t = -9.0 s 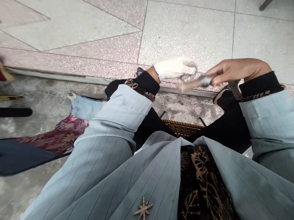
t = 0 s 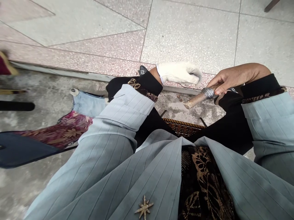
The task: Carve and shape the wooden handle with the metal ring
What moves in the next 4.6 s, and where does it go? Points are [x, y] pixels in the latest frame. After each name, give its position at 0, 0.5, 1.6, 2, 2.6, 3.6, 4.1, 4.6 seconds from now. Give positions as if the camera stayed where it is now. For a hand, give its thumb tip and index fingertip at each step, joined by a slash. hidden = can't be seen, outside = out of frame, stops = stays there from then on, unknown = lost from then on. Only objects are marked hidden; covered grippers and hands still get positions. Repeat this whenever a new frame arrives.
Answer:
crooked wooden handle with wire ring: hidden [222, 64] [222, 64] [225, 52] [218, 76] [215, 82] [227, 50] [213, 87]
left hand: [197, 83]/[197, 87] [202, 69]/[201, 74] [199, 68]/[198, 73] [203, 77]/[201, 81] [199, 71]/[198, 75] [197, 75]/[196, 77] [204, 79]/[199, 84] [197, 71]/[195, 74]

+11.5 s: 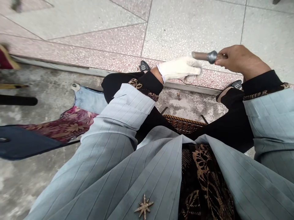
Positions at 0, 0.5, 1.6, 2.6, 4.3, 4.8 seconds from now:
crooked wooden handle with wire ring: [220, 59] [234, 46] [215, 80] [219, 64] hidden [229, 44]
small brown wood piece: [179, 96] hidden [178, 92] hidden [180, 88] [185, 84]
left hand: [203, 74]/[199, 79] [200, 63]/[197, 71] [196, 67]/[194, 71] [200, 65]/[200, 72] [198, 76]/[196, 80] [193, 77]/[192, 80]
right hand: [216, 65]/[219, 65] [227, 49]/[225, 52] [215, 86]/[210, 85] [215, 70]/[214, 68] unknown

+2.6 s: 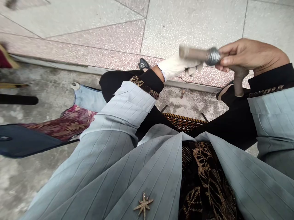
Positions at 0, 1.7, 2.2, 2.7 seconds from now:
crooked wooden handle with wire ring: [222, 59] hidden [233, 38] [234, 39]
small brown wood piece: hidden [181, 86] [186, 82] [186, 88]
left hand: [202, 61]/[201, 68] [199, 73]/[197, 77] [194, 74]/[193, 77] [194, 70]/[192, 74]

